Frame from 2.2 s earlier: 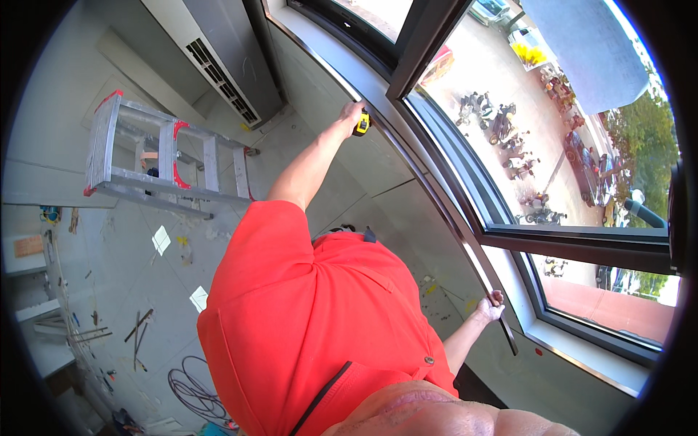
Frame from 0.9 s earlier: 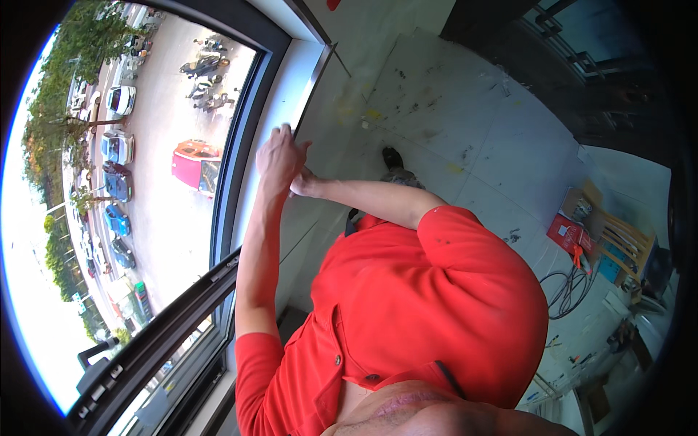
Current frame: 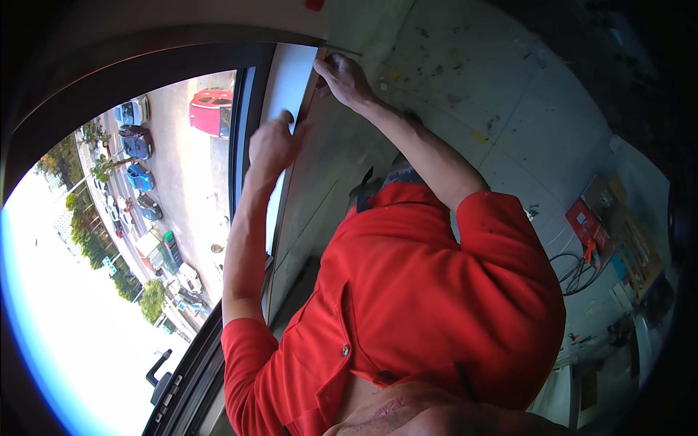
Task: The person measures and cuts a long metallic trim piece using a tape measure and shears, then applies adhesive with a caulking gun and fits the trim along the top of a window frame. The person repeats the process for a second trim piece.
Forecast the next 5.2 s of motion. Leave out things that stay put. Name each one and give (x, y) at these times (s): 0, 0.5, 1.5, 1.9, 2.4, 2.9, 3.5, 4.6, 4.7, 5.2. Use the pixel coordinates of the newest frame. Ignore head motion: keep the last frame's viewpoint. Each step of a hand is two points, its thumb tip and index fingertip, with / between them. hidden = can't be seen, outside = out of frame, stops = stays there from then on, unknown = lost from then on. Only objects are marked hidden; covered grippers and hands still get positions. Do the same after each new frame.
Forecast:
yellow tape measure: hidden (253, 58) hidden hidden hidden hidden (202, 100) (213, 100) (212, 102) (221, 98)
long bronze metal trim strip: (284, 202) (284, 223) stops
long bronze metal trim strip: (196, 35) (189, 36) hidden hidden (156, 50) (149, 46) hidden hidden hidden hidden
left hand: (304, 123)/(287, 123) (273, 36)/(264, 46) (260, 39)/(251, 52) (261, 34)/(251, 44) (257, 42)/(245, 42) (252, 42)/(235, 42) (204, 58)/(193, 50) (211, 60)/(197, 56) (210, 63)/(197, 58) (222, 64)/(208, 58)
right hand: (315, 60)/(320, 71) (313, 62)/(319, 73) (307, 58)/(314, 64) (311, 55)/(318, 55) (307, 75)/(312, 83) (295, 61)/(309, 59) (280, 57)/(291, 50) (297, 51)/(302, 54) (299, 57)/(306, 57) (290, 55)/(317, 39)

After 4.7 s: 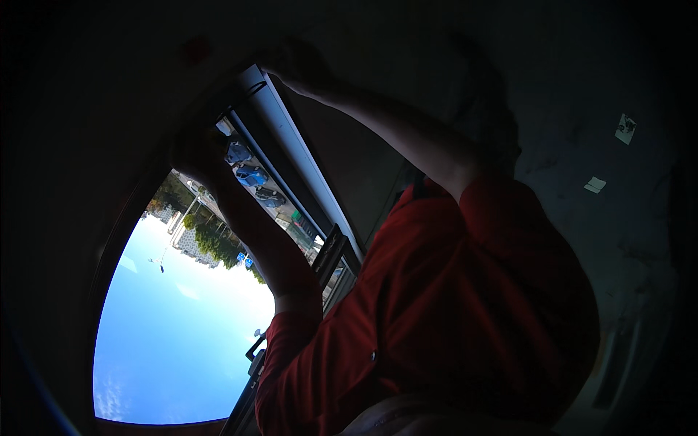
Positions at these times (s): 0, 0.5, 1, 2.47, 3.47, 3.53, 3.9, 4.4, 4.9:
yellow tape measure: (217, 144) (224, 135) hidden hidden (185, 131) (185, 130) (265, 167) hidden hidden
long bronze metal trim strip: hidden hidden (127, 174) (101, 223) (125, 171) (123, 172) (121, 199) (55, 242) (39, 309)
left hand: (194, 122)/(185, 123) (205, 114)/(195, 115) (207, 104)/(201, 104) (188, 119)/(201, 124) (183, 122)/(188, 118) (184, 123)/(189, 119) (236, 151)/(250, 146) (353, 156)/(364, 155) (332, 185)/(343, 177)
right hand: (257, 68)/(272, 58) (248, 73)/(264, 40) (265, 62)/(273, 40) (110, 189)/(90, 170) (133, 186)/(124, 172) (132, 187)/(125, 172) (136, 192)/(133, 173) (154, 163)/(147, 150) (146, 165)/(140, 153)

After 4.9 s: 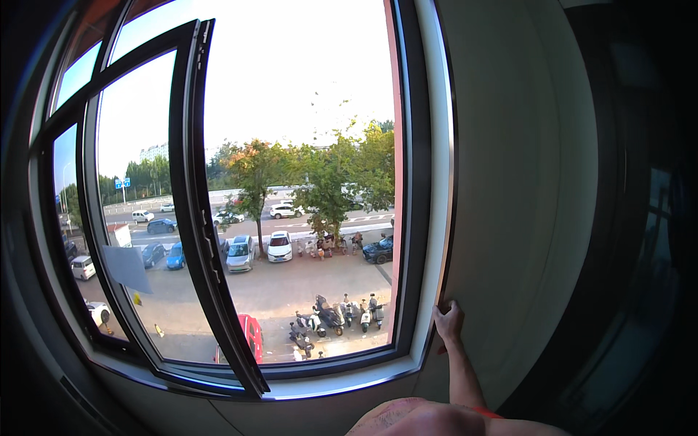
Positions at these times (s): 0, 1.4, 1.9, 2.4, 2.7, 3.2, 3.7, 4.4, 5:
long bronze metal trim strip: (454, 163) (511, 302) (503, 328) (494, 330) (429, 384) outside hidden outside outside
left hand: (376, 400)/(376, 406) outside outside outside (432, 418)/(394, 412) outside outside (84, 412)/(85, 415) (151, 412)/(156, 413)
right hand: (435, 307)/(442, 308) (491, 329)/(491, 333) (502, 313)/(503, 313) (477, 343)/(478, 345) (415, 414)/(413, 412) outside outside outside (398, 435)/(378, 425)

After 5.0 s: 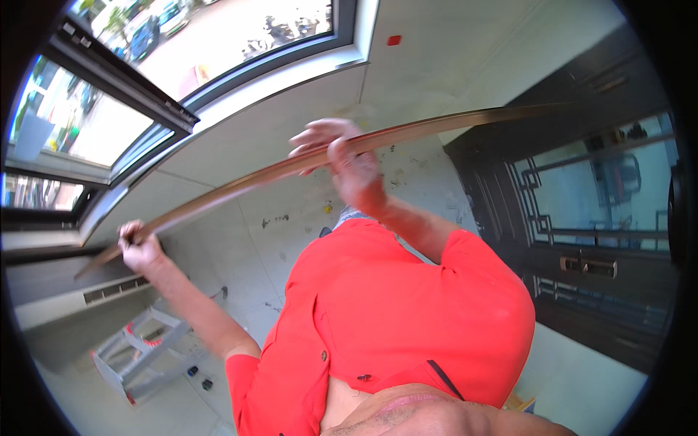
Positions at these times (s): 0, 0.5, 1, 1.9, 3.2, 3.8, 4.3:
long bronze metal trim strip: (188, 142) (188, 142) (188, 142) (188, 142) (188, 142) (188, 142) (158, 167)
long bronze metal trim strip: (305, 161) (409, 108) hidden (527, 35) (55, 214) stops
black-framed window sash: (87, 114) (87, 114) (87, 114) (87, 114) (83, 135) (95, 115) (39, 186)
left hand: (117, 235)/(119, 231) (340, 148)/(359, 147) (325, 190)/(329, 193) (360, 178)/(357, 184) (204, 279)/(213, 277) (96, 241)/(100, 243) (96, 217)/(100, 221)
right hand: (339, 140)/(313, 125) (504, 88)/(464, 71) (538, 48)/(525, 51) (504, 57)/(499, 56) (169, 94)/(187, 72) (172, 93)/(196, 83) (97, 214)/(95, 206)

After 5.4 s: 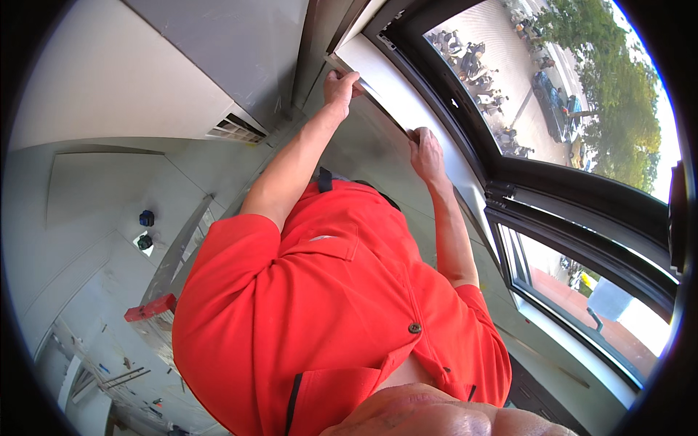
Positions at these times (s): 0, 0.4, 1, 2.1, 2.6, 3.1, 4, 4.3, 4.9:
long bronze metal trim strip: (464, 207) (456, 213) (401, 199) (414, 260) (375, 309) (214, 360) (92, 378) (90, 384) (128, 403)
left hand: (358, 72)/(351, 74) (353, 76)/(352, 82) (316, 65)/(324, 79) (433, 349)/(446, 335) outside outside (103, 415)/(102, 412) (98, 420)/(95, 415) (127, 434)/(122, 430)
right hand: (413, 141)/(417, 136) (419, 163)/(422, 159) (418, 222)/(422, 216) (431, 328)/(436, 321) (372, 412)/(368, 394) (244, 432)/(249, 425) (109, 408)/(114, 407) (104, 406)/(109, 406) (120, 422)/(121, 421)

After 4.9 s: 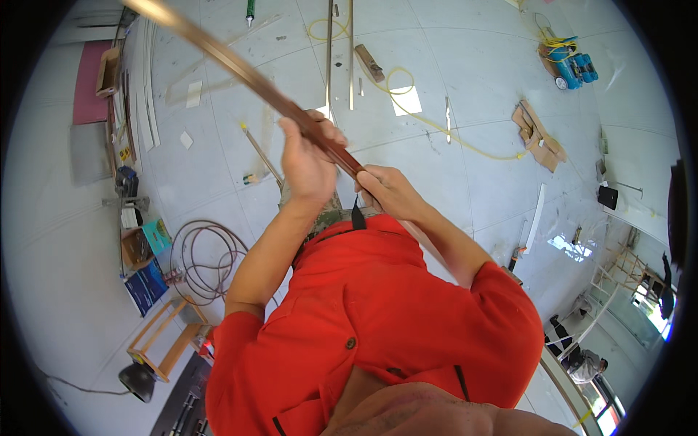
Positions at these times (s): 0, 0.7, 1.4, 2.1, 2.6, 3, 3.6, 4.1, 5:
long bronze metal trim strip: (340, 158) outside outside outside outside outside (228, 8) outside outside
long bronze metal trim strip: (351, 49) (351, 49) (354, 21) outside outside outside stops
green caulking gun: (250, 9) (250, 9) (250, 9) (250, 9) (250, 9) (250, 9) (255, 2) outside hidden
left hand: (280, 118)/(319, 119) outside outside (281, 2)/(283, 1) outside outside (231, 9)/(241, 1) outside outside
right hand: (363, 174)/(362, 193) outside (349, 28)/(357, 30) (322, 15)/(325, 15) (322, 26)/(326, 26) (296, 18)/(302, 15) (253, 13)/(261, 13) outside unknown

